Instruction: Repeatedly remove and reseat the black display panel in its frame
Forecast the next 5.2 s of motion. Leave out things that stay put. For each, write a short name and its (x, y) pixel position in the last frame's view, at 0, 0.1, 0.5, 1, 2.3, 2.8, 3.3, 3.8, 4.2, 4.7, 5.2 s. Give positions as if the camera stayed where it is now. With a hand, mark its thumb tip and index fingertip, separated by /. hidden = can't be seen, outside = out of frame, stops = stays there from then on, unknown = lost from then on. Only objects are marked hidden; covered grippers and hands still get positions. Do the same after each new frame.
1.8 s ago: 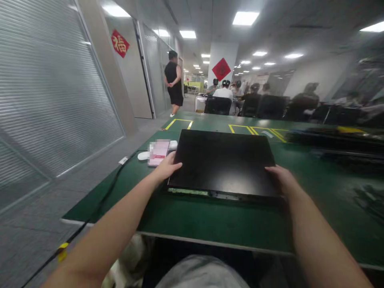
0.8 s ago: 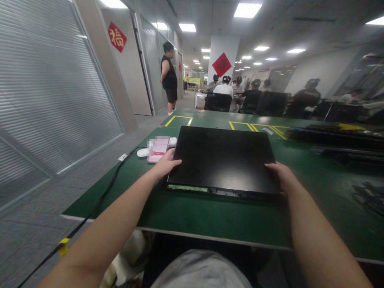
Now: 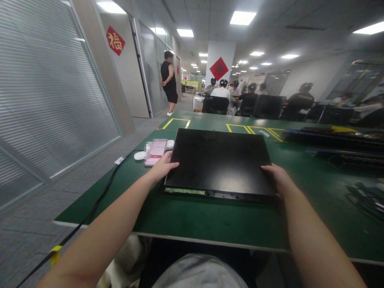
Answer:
right hand: (260, 168)/(260, 165) (260, 168)/(261, 165) (261, 167)/(261, 165) (261, 167)/(261, 165) (260, 168)/(261, 167) (260, 167)/(261, 166) (260, 167)/(261, 166) (260, 168)/(260, 165) (258, 168)/(261, 163) (271, 164)/(272, 158) (271, 164)/(272, 160)

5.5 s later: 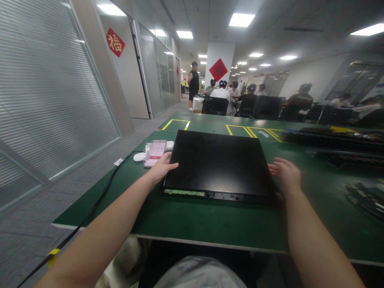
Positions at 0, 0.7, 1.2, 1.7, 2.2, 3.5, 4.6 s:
black display panel: (218, 162) (220, 161) (220, 162) (220, 162) (219, 163) (216, 171) (216, 171)
left hand: (181, 166)/(177, 155) (181, 166)/(177, 154) (181, 166)/(177, 155) (181, 166)/(178, 155) (178, 165)/(178, 153) (181, 170)/(180, 163) (180, 170)/(183, 165)
right hand: (273, 162)/(274, 160) (277, 163)/(277, 160) (277, 162)/(276, 160) (277, 162)/(276, 160) (275, 164)/(273, 161) (267, 168)/(264, 166) (263, 170)/(260, 168)

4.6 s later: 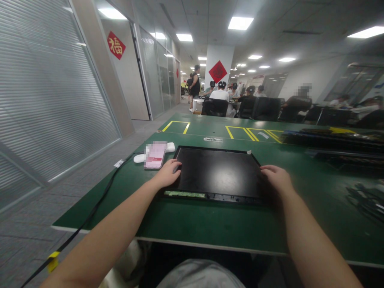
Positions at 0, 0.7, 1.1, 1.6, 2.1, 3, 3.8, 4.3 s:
black display panel: (216, 172) (216, 172) (217, 169) (217, 168) (215, 169) (214, 167) (221, 157) (222, 158)
left hand: (180, 171)/(183, 166) (172, 169)/(178, 164) (172, 166)/(178, 157) (174, 164)/(176, 157) (179, 161)/(175, 155) (179, 161)/(179, 152) (177, 159)/(174, 144) (182, 162)/(171, 142)
right hand: (262, 171)/(260, 169) (266, 172)/(263, 170) (264, 173)/(261, 171) (264, 173)/(261, 172) (263, 173)/(260, 173) (261, 173)/(258, 172) (265, 162)/(262, 161) (269, 161)/(269, 160)

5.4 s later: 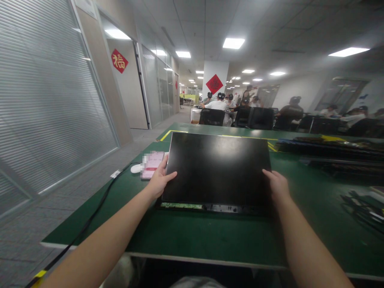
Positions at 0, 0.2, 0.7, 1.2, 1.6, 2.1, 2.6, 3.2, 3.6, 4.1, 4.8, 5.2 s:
black display panel: (218, 170) (217, 170) (217, 171) (216, 173) (215, 174) (216, 175) (215, 177) (215, 180) stops
left hand: (180, 173)/(170, 153) (180, 173)/(170, 153) (181, 173)/(171, 155) (181, 176)/(171, 160) (180, 178)/(177, 161) (182, 179)/(182, 168) (183, 180)/(183, 170) (181, 181)/(181, 172) (181, 181)/(181, 173) stops
right hand: (261, 170)/(266, 173) (262, 171)/(265, 173) (260, 172)/(263, 174) (258, 175)/(261, 174) (257, 175)/(260, 175) (257, 176)/(258, 176) (255, 177)/(257, 177) (254, 177)/(255, 178) stops

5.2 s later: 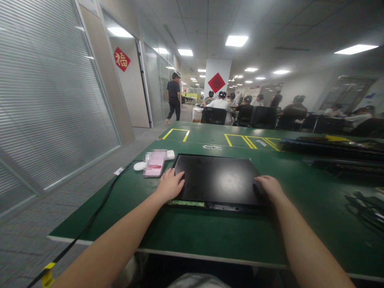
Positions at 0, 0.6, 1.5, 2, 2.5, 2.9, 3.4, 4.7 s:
left hand: (183, 181)/(183, 173) (182, 181)/(183, 173) (182, 180)/(182, 173) (181, 180)/(182, 173) (181, 181)/(182, 174) (181, 181)/(182, 174) (181, 181)/(182, 174) (166, 178)/(174, 175)
right hand: (255, 178)/(256, 179) (253, 179)/(256, 179) (264, 174)/(264, 173) (263, 176)/(263, 176) (261, 177)/(260, 178) (259, 179)/(257, 180) (260, 178)/(258, 178) (265, 189)/(258, 182)

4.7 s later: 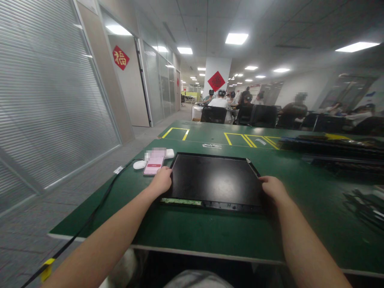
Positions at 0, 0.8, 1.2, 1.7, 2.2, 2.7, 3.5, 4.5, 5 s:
black display panel: (214, 180) (214, 180) (215, 180) (213, 176) (212, 174) (212, 174) (212, 170) (222, 165) hidden
left hand: (166, 176)/(174, 174) (166, 177)/(171, 174) (166, 177)/(175, 171) (173, 172)/(172, 164) (171, 169)/(170, 161) (175, 167)/(174, 160) (176, 166)/(179, 156) (168, 159)/(174, 154) (183, 177)/(184, 170)
right hand: (264, 187)/(257, 180) (262, 187)/(256, 180) (264, 186)/(257, 179) (260, 185)/(256, 181) (261, 185)/(257, 180) (261, 184)/(257, 180) (260, 182)/(257, 178) (276, 168)/(269, 169) unknown

